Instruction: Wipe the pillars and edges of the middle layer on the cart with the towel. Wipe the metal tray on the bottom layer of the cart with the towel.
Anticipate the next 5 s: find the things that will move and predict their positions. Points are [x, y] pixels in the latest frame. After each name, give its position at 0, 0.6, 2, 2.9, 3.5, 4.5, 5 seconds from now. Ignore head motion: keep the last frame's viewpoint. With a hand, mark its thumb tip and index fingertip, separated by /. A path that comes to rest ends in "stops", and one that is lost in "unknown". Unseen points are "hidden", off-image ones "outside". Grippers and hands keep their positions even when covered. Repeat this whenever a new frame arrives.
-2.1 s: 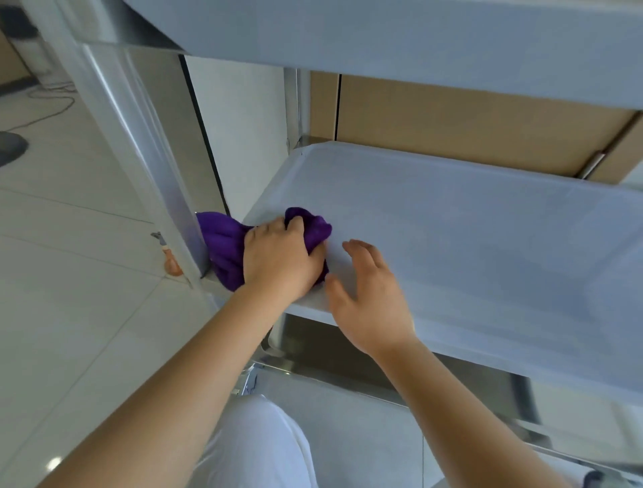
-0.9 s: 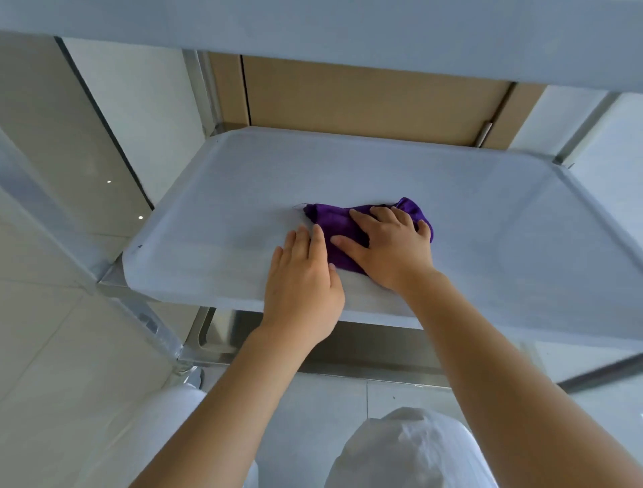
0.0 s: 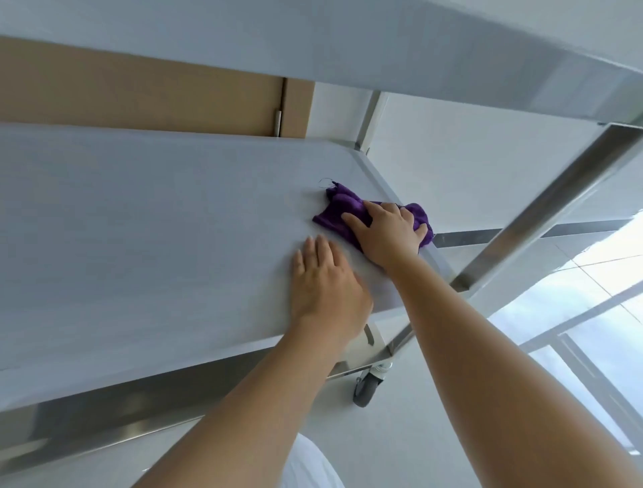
purple towel: [370, 217] [360, 179] outside outside outside outside outside
left hand: [349, 265]/[329, 226] [353, 277]/[331, 267] outside outside outside outside outside
right hand: [347, 212]/[362, 207] [358, 177]/[375, 172] outside outside outside outside outside

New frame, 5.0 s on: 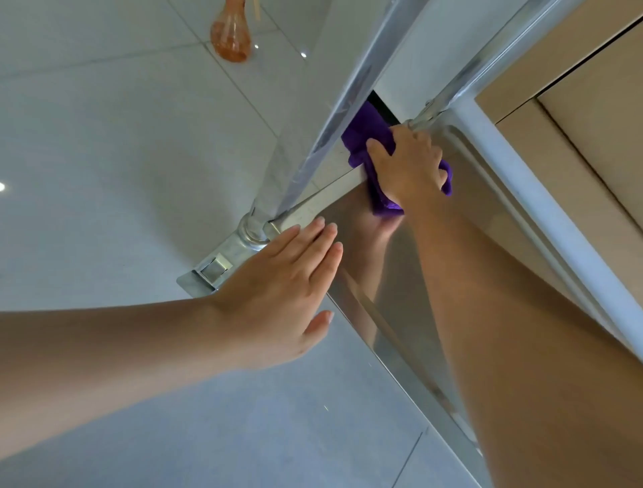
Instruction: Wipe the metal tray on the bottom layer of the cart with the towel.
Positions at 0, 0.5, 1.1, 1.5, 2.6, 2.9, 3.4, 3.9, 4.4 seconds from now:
purple towel: [385, 161] [343, 181] [334, 258] [357, 287] [402, 293] [396, 228] [487, 240] [430, 329] [435, 384]
left hand: [327, 303]/[320, 245] [301, 311]/[330, 243] [228, 277]/[253, 247] [275, 334]/[299, 308] [347, 318]/[372, 248] [380, 328]/[393, 244] [398, 320]/[381, 257] [428, 340]/[409, 255] [397, 317]/[383, 253]
right hand: [374, 137]/[387, 133] [309, 162]/[323, 192] [287, 250]/[312, 243] [310, 312]/[346, 281] [370, 299]/[375, 267] [385, 237]/[400, 206] [476, 232]/[493, 228] [386, 335]/[390, 319] [408, 414]/[430, 371]

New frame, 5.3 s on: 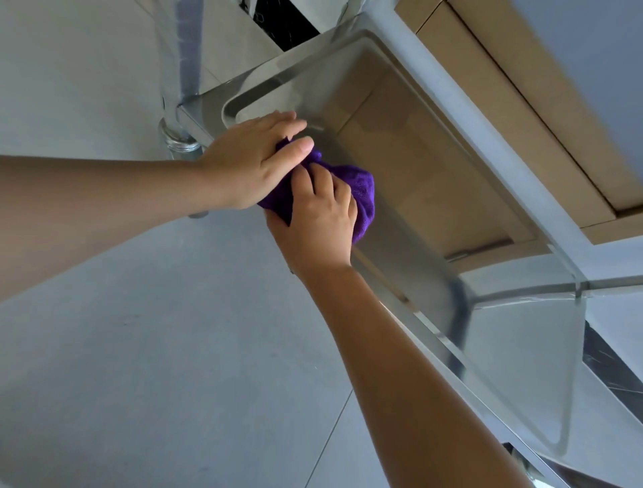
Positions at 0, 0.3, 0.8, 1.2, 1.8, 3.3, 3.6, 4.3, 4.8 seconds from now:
purple towel: [327, 191] [360, 261] [422, 186] [440, 193] [376, 281] [436, 215] [472, 215] [411, 327] [432, 360]
left hand: [308, 138]/[305, 118] [327, 180]/[331, 141] [395, 216]/[398, 174] [391, 214]/[393, 180] [374, 211]/[382, 186] [415, 249]/[418, 208] [413, 256]/[419, 218] [423, 246]/[409, 220] [423, 259]/[410, 219]
right hand: [272, 215]/[293, 178] [346, 286]/[356, 241] [408, 183]/[420, 166] [434, 186]/[443, 178] [356, 300]/[373, 266] [428, 217]/[445, 194] [470, 206]/[482, 201] [391, 347]/[414, 313] [401, 371]/[442, 341]

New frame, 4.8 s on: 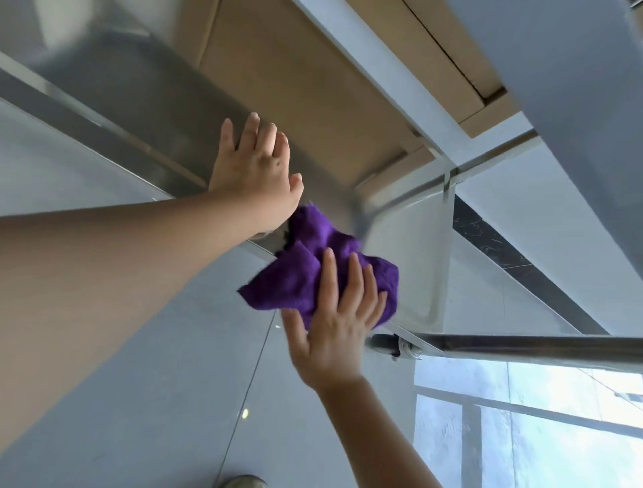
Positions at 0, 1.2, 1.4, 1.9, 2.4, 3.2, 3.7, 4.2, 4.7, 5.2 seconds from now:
purple towel: [320, 272] [412, 167] [422, 196] [378, 276] [418, 278] [442, 217] [427, 254] [322, 189] [422, 297] [307, 240]
left hand: [296, 169]/[276, 127] [365, 231]/[358, 185] [365, 231]/[358, 187] [371, 228]/[351, 198] [375, 235]/[368, 191] [401, 263]/[400, 221] [377, 237]/[381, 204] [280, 177]/[285, 128] [348, 281]/[365, 232] [257, 203]/[273, 147]
right hand: [288, 291]/[329, 250] [415, 160]/[421, 157] [422, 190]/[429, 182] [357, 281]/[363, 260] [418, 279]/[423, 257] [444, 213]/[453, 213] [427, 248]/[441, 245] [294, 182]/[313, 163] [421, 308]/[430, 289] [288, 294]/[319, 232]

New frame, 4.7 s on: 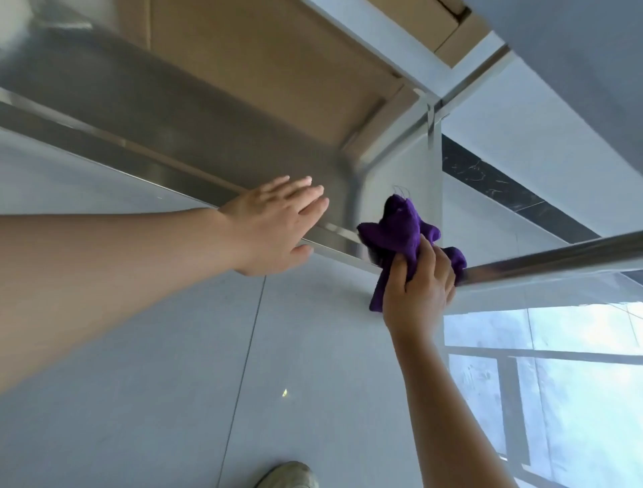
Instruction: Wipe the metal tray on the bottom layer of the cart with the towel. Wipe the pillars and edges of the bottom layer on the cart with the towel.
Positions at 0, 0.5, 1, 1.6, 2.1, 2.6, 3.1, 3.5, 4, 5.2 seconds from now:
purple towel: [405, 247] [269, 204] outside outside outside outside outside outside [148, 73] hidden
left hand: [317, 239]/[330, 186] [189, 166]/[202, 105] outside outside outside outside outside outside [97, 128]/[104, 72] unknown
right hand: [403, 256]/[415, 237] [262, 263]/[278, 192] outside outside outside outside outside outside [118, 71]/[168, 57] unknown

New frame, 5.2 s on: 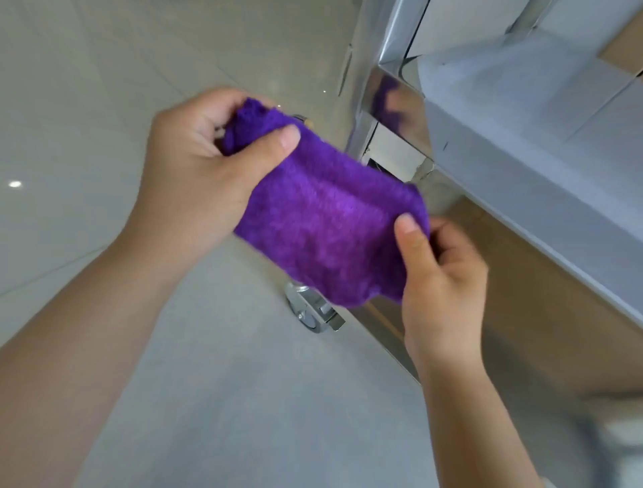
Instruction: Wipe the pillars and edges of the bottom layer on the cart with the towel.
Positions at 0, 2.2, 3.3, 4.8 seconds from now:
purple towel: [323, 211] [323, 236] outside outside
left hand: [300, 129]/[291, 129] [320, 224]/[315, 233] outside/[610, 454] outside
right hand: [397, 213]/[389, 225] [320, 227]/[324, 221] outside outside

